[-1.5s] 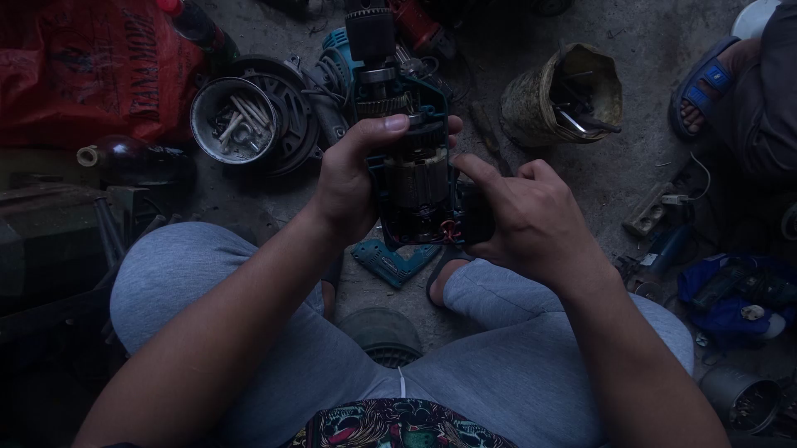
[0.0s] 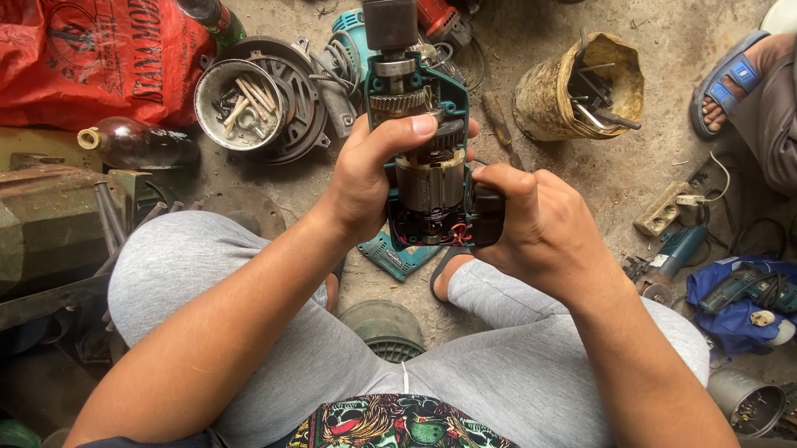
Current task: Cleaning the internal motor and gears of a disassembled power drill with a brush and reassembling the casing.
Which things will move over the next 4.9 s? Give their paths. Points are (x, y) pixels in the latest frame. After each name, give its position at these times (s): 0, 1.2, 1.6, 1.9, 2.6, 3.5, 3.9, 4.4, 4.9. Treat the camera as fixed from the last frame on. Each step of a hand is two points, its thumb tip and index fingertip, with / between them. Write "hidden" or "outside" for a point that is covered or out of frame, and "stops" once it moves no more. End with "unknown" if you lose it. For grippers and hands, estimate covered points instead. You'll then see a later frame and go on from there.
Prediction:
left hand: (419, 126)/(456, 107) (425, 142)/(456, 114) (426, 140)/(457, 114) (427, 141)/(458, 116) (425, 136)/(457, 119) (420, 130)/(451, 123) (417, 131)/(454, 122) (425, 129)/(453, 119) (428, 136)/(454, 120)
right hand: (467, 229)/(485, 173) (475, 223)/(484, 160) (475, 230)/(484, 162) (472, 234)/(484, 164) (475, 229)/(488, 174) (482, 231)/(475, 157) (484, 237)/(472, 159) (480, 235)/(485, 159) (482, 231)/(486, 174)

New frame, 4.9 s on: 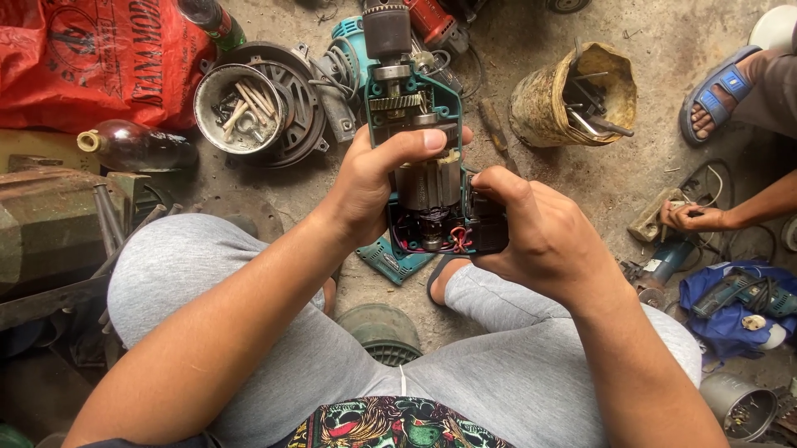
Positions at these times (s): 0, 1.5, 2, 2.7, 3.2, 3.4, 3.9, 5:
opened teal power drill: (426, 159) (414, 155) (401, 157) (409, 143) (405, 146) (409, 145) (415, 156) (417, 161)
yellow-handled paintbrush: hidden hidden hidden (493, 196) (477, 181) (526, 154) (609, 170) (546, 220)
left hand: (427, 141)/(452, 125) (407, 108)/(433, 118) (385, 104)/(422, 106) (397, 99)/(432, 102) (393, 100)/(424, 110) (401, 99)/(426, 109) (417, 119)/(429, 129) (426, 130)/(429, 139)
right hand: (479, 235)/(483, 179) (576, 209)/(539, 174) (531, 228)/(511, 203) (502, 192)/(495, 177) (500, 187)/(499, 177) (533, 180)/(534, 179) (575, 196)/(596, 146) (517, 242)/(509, 215)

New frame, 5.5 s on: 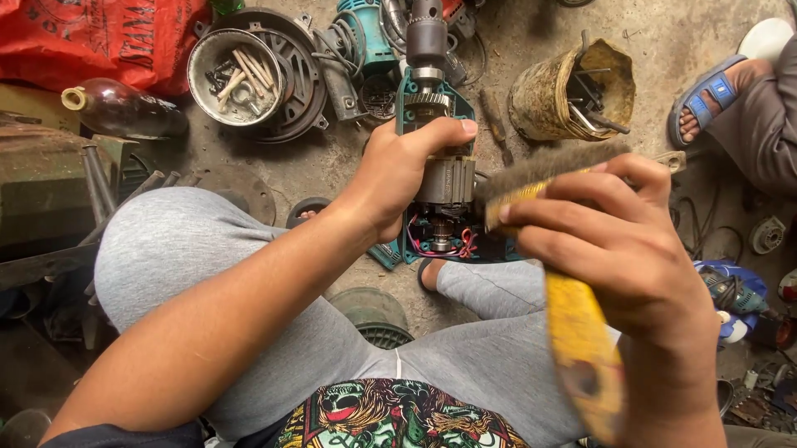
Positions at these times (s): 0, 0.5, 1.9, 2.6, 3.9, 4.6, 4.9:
yellow-handled paintbrush: (567, 255) (552, 249) (583, 188) (554, 236) (595, 259) (555, 271) (552, 269)
left hand: (459, 130)/(457, 137) (462, 131)/(458, 134) (472, 143)/(470, 142) (462, 140)/(464, 143) (452, 128)/(455, 137) (443, 123)/(451, 133) (444, 124)/(446, 131)
right hand: (519, 257)/(516, 248) (511, 258)/(506, 238) (536, 224)/(552, 178) (533, 239)/(525, 228) (525, 259)/(533, 283) (512, 287)/(524, 292) (506, 279)/(516, 280)

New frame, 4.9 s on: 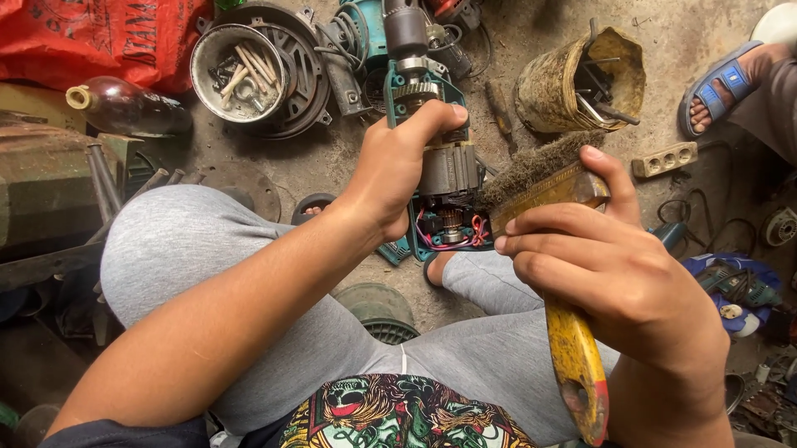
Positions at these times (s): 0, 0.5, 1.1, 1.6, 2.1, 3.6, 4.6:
opened teal power drill: (445, 153) (446, 147) (448, 148) (446, 146) (448, 146) (453, 167) (461, 170)
yellow-handled paintbrush: (560, 264) (648, 238) (597, 256) (612, 256) (640, 257) (614, 230) (580, 220)
left hand: (450, 116)/(452, 123) (445, 106)/(459, 118) (447, 107)/(462, 120) (444, 105)/(461, 117) (446, 104)/(464, 116) (464, 134)/(470, 138) (476, 141)/(468, 139)
right hand: (513, 274)/(523, 275) (567, 223)/(591, 243) (519, 252)/(532, 281) (546, 244)/(555, 283) (568, 245)/(578, 258) (553, 199)/(562, 234) (519, 231)/(541, 201)

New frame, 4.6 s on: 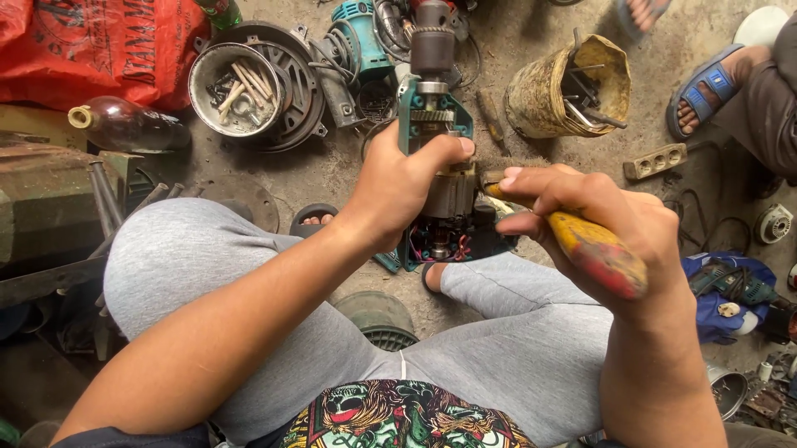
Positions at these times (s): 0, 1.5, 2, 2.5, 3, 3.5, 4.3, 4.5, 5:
opened teal power drill: (446, 174) (446, 181) (444, 196) (447, 200) (447, 198) (446, 196) (447, 194) (450, 195) (455, 198)
yellow-handled paintbrush: (560, 218) (577, 194) (529, 206) (527, 209) (544, 219) (555, 217) (563, 218) (567, 217) (560, 212)
left hand: (458, 146)/(451, 144) (459, 157)/(469, 144) (483, 178)/(485, 160) (479, 184)/(486, 165) (483, 178)/(486, 163) (478, 173)/(477, 163) (477, 169)/(478, 161) (481, 171)/(482, 160) (486, 180)/(490, 161)
right hand: (503, 231)/(521, 201) (506, 208)/(521, 185) (479, 230)/(474, 226) (478, 230)/(508, 247) (495, 247)/(493, 238) (496, 256)/(488, 215) (497, 251)/(496, 222) (498, 234)/(498, 222) (495, 229)/(500, 225)

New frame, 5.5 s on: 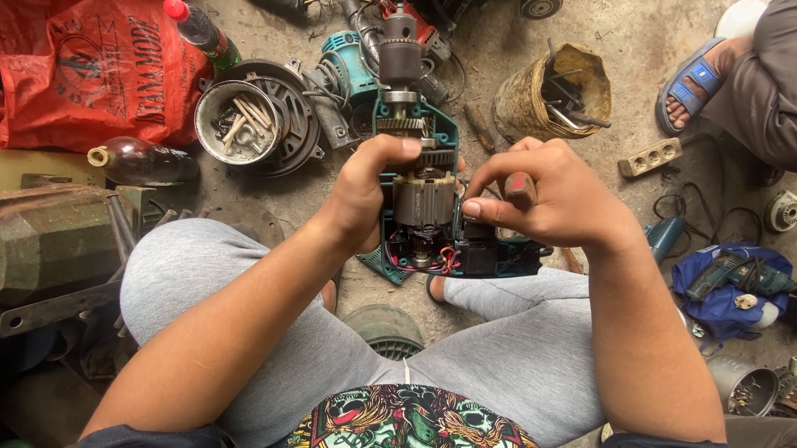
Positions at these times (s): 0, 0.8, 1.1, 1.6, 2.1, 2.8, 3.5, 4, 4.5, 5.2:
yellow-handled paintbrush: (521, 190) (518, 185) (490, 189) (572, 176) (518, 211) (513, 202) (515, 200) (516, 199) (590, 162) (531, 245)
left hand: (424, 137)/(441, 149) (416, 137)/(436, 141) (411, 121)/(443, 140) (412, 132)/(441, 139) (417, 140)/(447, 151) (434, 138)/(454, 152) (432, 141)/(455, 156) (438, 149)/(448, 153) (419, 148)/(437, 147) (416, 143)/(420, 150)
right hand: (473, 207)/(474, 202) (474, 212)/(479, 206) (468, 209)/(475, 201) (510, 184)/(517, 174) (476, 252)/(476, 206) (474, 211)/(475, 218) (474, 214)/(478, 222) (473, 215)/(471, 206) (563, 190)/(574, 142) (516, 265)/(500, 219)

